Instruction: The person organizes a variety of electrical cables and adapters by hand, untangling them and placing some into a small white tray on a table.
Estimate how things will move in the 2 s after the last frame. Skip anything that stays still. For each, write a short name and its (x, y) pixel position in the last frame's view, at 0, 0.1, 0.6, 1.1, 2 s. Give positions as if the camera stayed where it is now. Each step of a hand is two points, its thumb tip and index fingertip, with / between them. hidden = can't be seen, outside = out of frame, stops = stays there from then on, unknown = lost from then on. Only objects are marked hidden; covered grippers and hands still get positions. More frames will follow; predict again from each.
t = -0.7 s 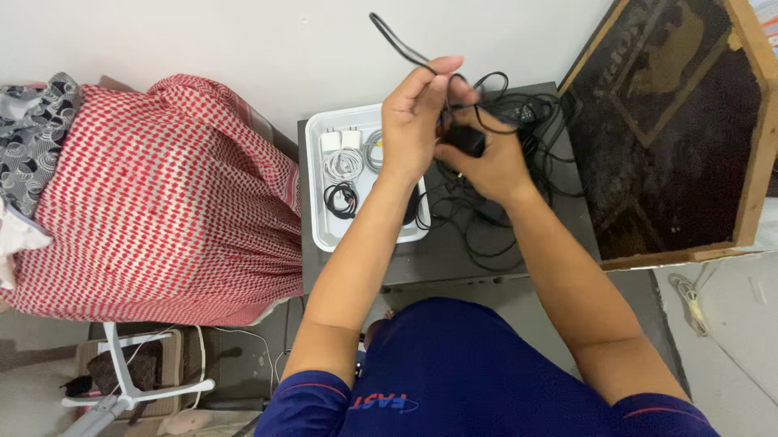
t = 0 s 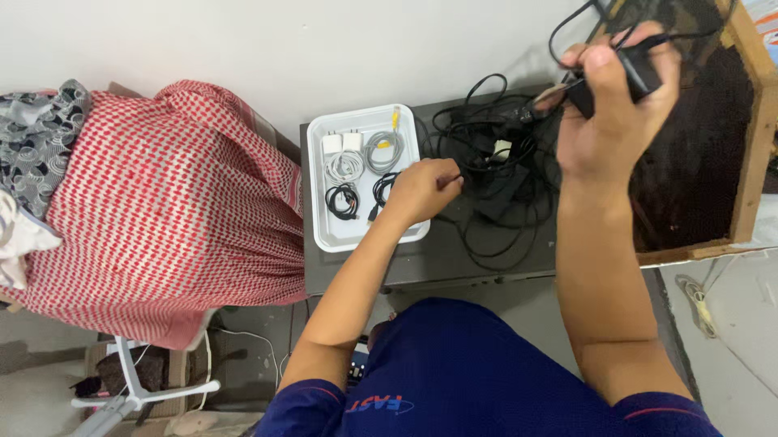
black power adapter with cord: (617, 80) (621, 80) (610, 73) (593, 80) (538, 126)
left hand: (458, 183)/(450, 182) (453, 186)/(448, 182) (463, 169)/(475, 154) (469, 189)/(420, 112) (454, 185)/(425, 206)
right hand: (597, 57)/(615, 49) (612, 53)/(631, 46) (598, 49)/(619, 34) (579, 56)/(599, 43) (512, 123)/(524, 102)

